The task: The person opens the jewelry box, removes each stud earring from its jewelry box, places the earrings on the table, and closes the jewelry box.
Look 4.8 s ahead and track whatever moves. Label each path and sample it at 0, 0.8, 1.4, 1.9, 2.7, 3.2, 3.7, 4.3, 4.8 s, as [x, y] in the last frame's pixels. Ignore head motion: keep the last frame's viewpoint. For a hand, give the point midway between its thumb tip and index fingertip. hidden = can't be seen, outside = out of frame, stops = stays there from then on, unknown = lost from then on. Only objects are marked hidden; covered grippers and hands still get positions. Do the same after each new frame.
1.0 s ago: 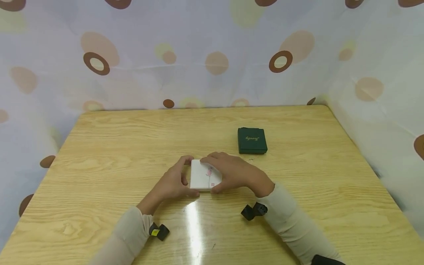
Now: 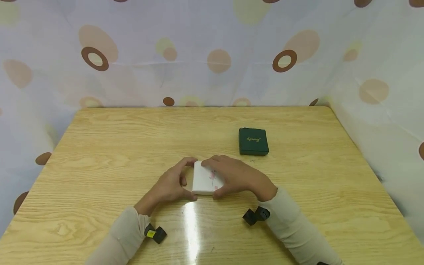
white box lid with pink flower print: [209, 177] [210, 175] [210, 174] [214, 155] [214, 142] stops
white box base with black insert: [206, 194] [207, 193] [208, 193] [211, 177] stops
right hand: [212, 178] [213, 176] [214, 174] [218, 156] [218, 143] [217, 144] [217, 140] [223, 172] [223, 173]

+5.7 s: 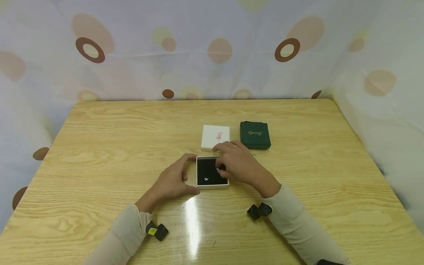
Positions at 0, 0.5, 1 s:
silver star stud earring: [217, 169] [217, 167] [234, 154]
right hand: [223, 168] [223, 166] [240, 153]

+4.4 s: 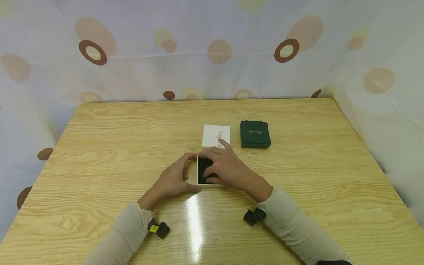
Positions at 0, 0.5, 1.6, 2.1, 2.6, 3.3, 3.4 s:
silver star stud earring: [205, 178] [207, 177] [207, 181] [208, 181] [223, 163] [249, 156] [249, 156]
right hand: [212, 178] [213, 177] [214, 181] [214, 181] [229, 163] [256, 158] [256, 158]

